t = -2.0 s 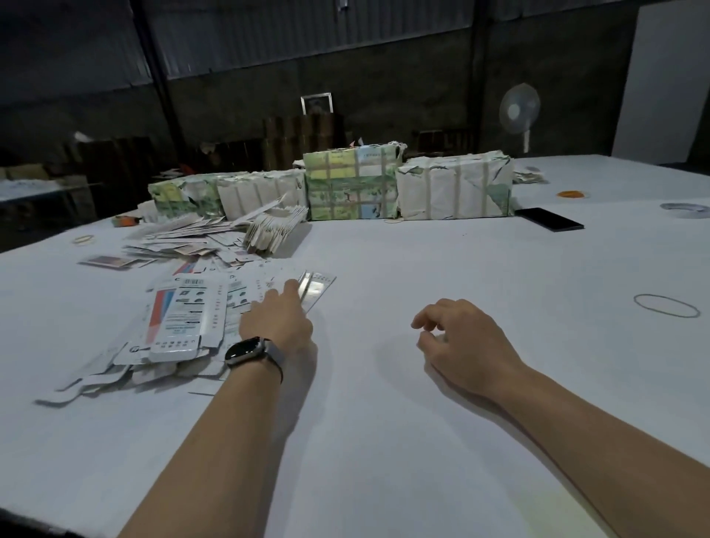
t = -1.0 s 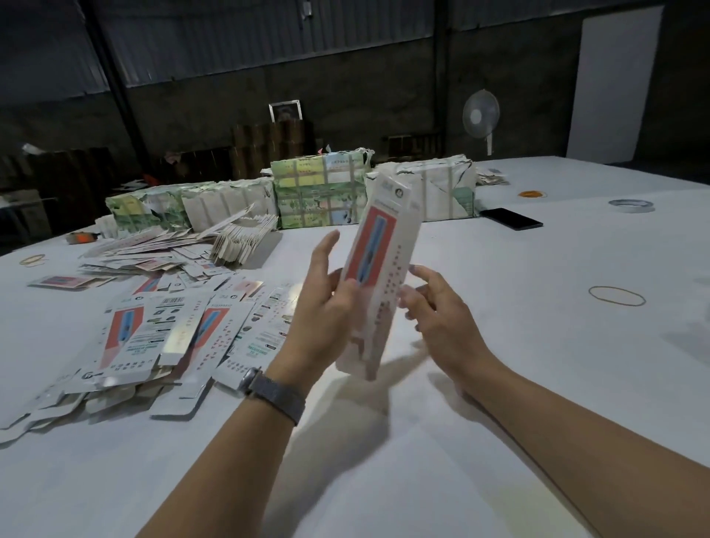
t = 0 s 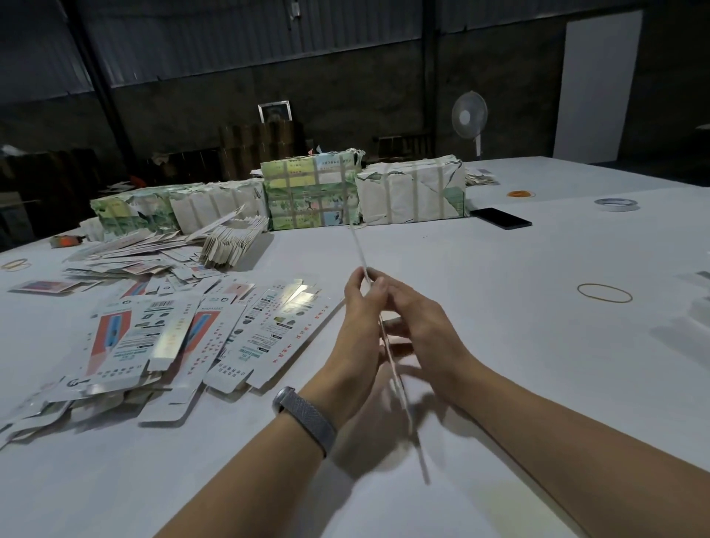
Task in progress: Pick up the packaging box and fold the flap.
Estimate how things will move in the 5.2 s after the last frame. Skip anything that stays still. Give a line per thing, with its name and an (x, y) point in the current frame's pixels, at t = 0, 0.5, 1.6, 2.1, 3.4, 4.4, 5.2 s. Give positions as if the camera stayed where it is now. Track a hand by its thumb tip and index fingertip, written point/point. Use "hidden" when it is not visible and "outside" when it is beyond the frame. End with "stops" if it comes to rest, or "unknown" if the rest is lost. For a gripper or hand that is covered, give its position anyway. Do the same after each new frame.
white toothbrush packaging box: (383, 331) (396, 337) (389, 350) (392, 354) (405, 374) (402, 390) (401, 392)
left hand: (388, 277)/(387, 262) (387, 294)/(387, 275) (372, 288)/(362, 266) (374, 292)/(368, 273) (400, 315)/(384, 291) (409, 328)/(401, 300) (408, 335)/(402, 293)
right hand: (387, 282)/(362, 267) (389, 291)/(384, 271) (384, 298)/(382, 268) (389, 293)/(386, 272) (408, 297)/(404, 272) (398, 296)/(396, 300) (404, 295)/(399, 301)

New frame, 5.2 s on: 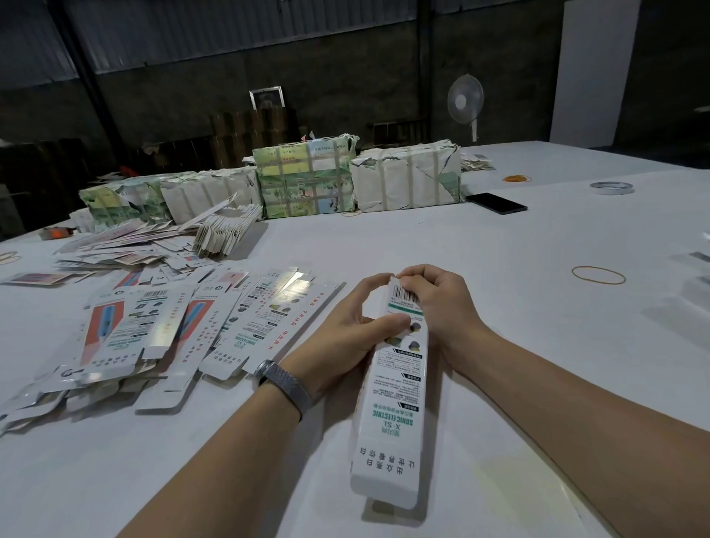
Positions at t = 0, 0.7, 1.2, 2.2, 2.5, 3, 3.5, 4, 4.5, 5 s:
white toothbrush packaging box: (396, 375) (398, 371) (401, 361) (684, 278) outside outside hidden hidden hidden hidden
white toothbrush packaging box: (277, 318) (277, 318) (277, 318) (277, 318) (277, 318) (277, 318) (293, 306) (385, 258) (390, 290) (382, 303)
left hand: (404, 319)/(397, 278) (402, 310)/(389, 277) (395, 298)/(375, 268) (368, 271)/(371, 262) (380, 288)/(383, 273) (370, 303)/(382, 296) (318, 321)/(316, 286) (367, 265)/(358, 220) (370, 281)/(366, 247) (378, 260)/(405, 262)
right hand: (399, 280)/(394, 285) (407, 270)/(398, 269) (399, 274)/(403, 272) (597, 274)/(602, 223) outside (486, 269)/(478, 260) (394, 317)/(382, 317) (408, 266)/(407, 256) (404, 270)/(386, 266) (384, 280)/(382, 251)

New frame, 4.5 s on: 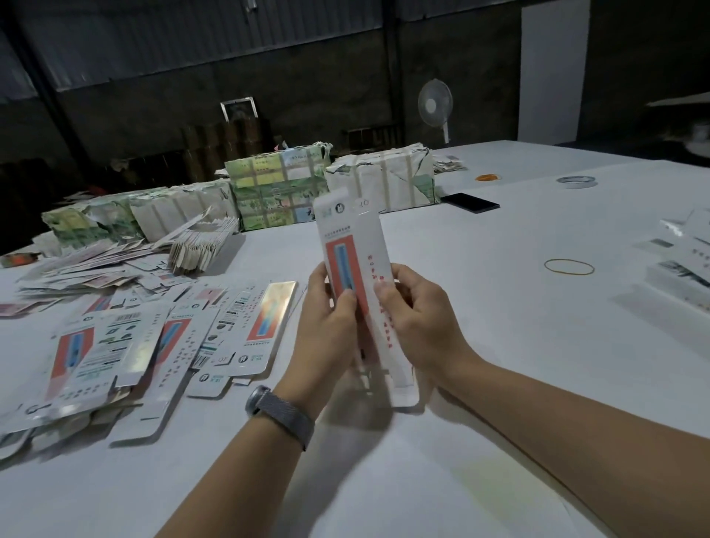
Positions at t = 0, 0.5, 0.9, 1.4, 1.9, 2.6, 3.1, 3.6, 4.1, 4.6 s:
white toothbrush packaging box: (366, 297) (359, 311) (377, 318) (385, 323) (379, 326) (374, 346) (386, 373) (390, 375) (391, 378) (394, 380)
left hand: (349, 288)/(342, 255) (354, 267)/(381, 267) (359, 279)/(372, 271) (367, 282)/(375, 287) (352, 279)/(352, 271) (337, 270)/(331, 252) (372, 289)/(369, 273) (376, 293)/(366, 277) (379, 297)/(370, 279) (383, 298)/(374, 280)
right hand: (381, 275)/(363, 273) (362, 287)/(358, 258) (373, 280)/(381, 252) (382, 280)/(373, 249) (367, 290)/(369, 248) (364, 297)/(351, 258) (386, 285)/(369, 276) (387, 288)/(374, 277) (386, 288)/(382, 263) (385, 290)/(373, 282)

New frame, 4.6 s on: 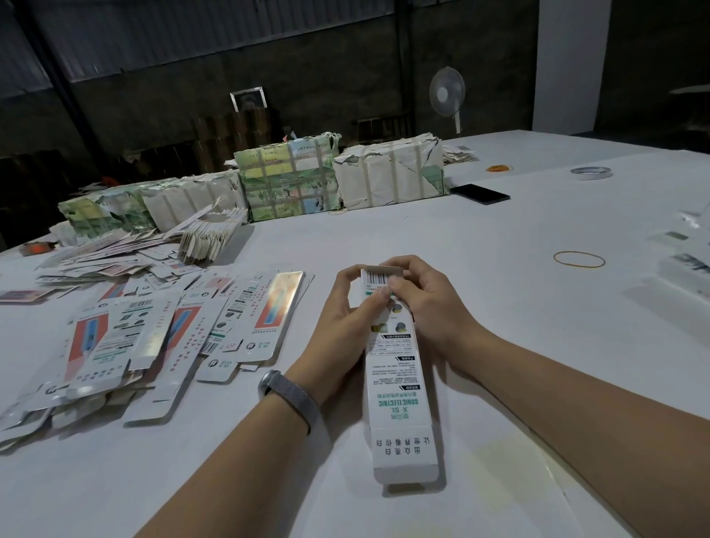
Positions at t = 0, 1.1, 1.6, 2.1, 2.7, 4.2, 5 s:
white toothbrush packaging box: (395, 366) (397, 380) (399, 382) (397, 382) (395, 365) (399, 343) outside
left hand: (388, 288)/(379, 270) (401, 301)/(396, 278) (410, 302)/(395, 268) (406, 301)/(394, 271) (388, 285)/(373, 266) (348, 266)/(345, 264) (372, 280)/(379, 276)
right hand: (390, 280)/(378, 272) (387, 281)/(389, 287) (395, 277)/(390, 279) (405, 271)/(391, 278) (390, 271)/(391, 254) (358, 290)/(366, 258) outside

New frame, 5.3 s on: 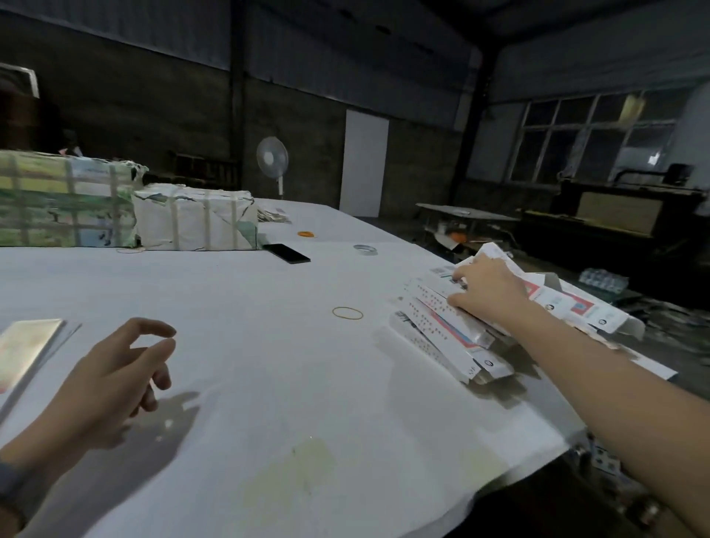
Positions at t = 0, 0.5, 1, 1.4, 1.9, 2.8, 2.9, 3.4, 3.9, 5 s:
white toothbrush packaging box: (16, 361) (16, 361) outside (27, 343) (161, 311) (130, 351) (126, 355) (130, 357) (152, 346) (140, 367)
left hand: (161, 341)/(167, 327) (159, 359)/(173, 360) (54, 376)/(37, 339) (15, 363)/(56, 315) (173, 340)/(150, 285) (100, 299)/(158, 300) (98, 298)/(167, 313) (150, 314)/(193, 336) (176, 319)/(179, 321) (132, 310)/(146, 319)
right hand: (449, 295)/(452, 279) (305, 309)/(301, 294) (176, 363)/(161, 360) (177, 359)/(163, 355) (177, 313)/(185, 289) (154, 331)/(155, 314) (129, 347)/(144, 318) (143, 354)/(165, 297) (170, 344)/(161, 304) (176, 338)/(163, 298)

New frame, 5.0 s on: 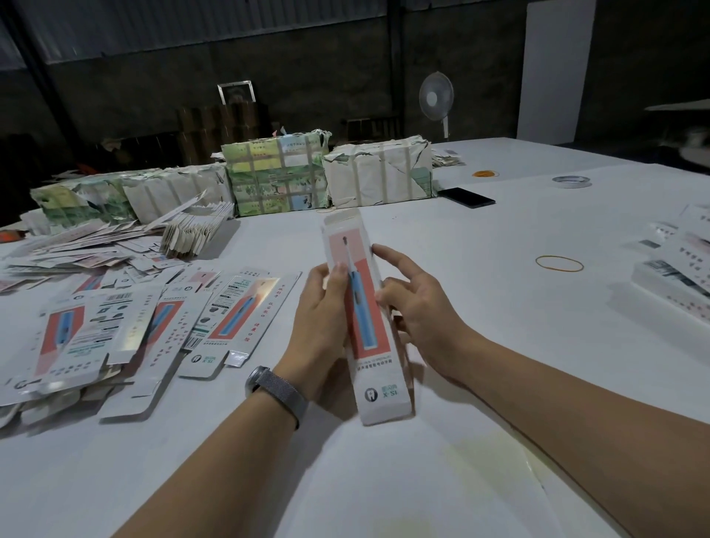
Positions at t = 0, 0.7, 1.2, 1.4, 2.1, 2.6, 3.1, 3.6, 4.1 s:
white toothbrush packaging box: (365, 316) (374, 334) (385, 353) (386, 355) (390, 361) (398, 375) stops
left hand: (340, 259)/(350, 268) (338, 260)/(340, 250) (357, 273)/(359, 260) (358, 274)/(360, 261) (368, 280)/(365, 270) (385, 287)/(384, 282) (388, 289)/(387, 283) (391, 291)/(387, 282) (393, 292)/(387, 273)
right hand: (378, 287)/(363, 248) (378, 273)/(362, 251) (385, 275)/(376, 267) (389, 277)/(380, 270) (393, 279)/(382, 262) (391, 276)/(388, 285) stops

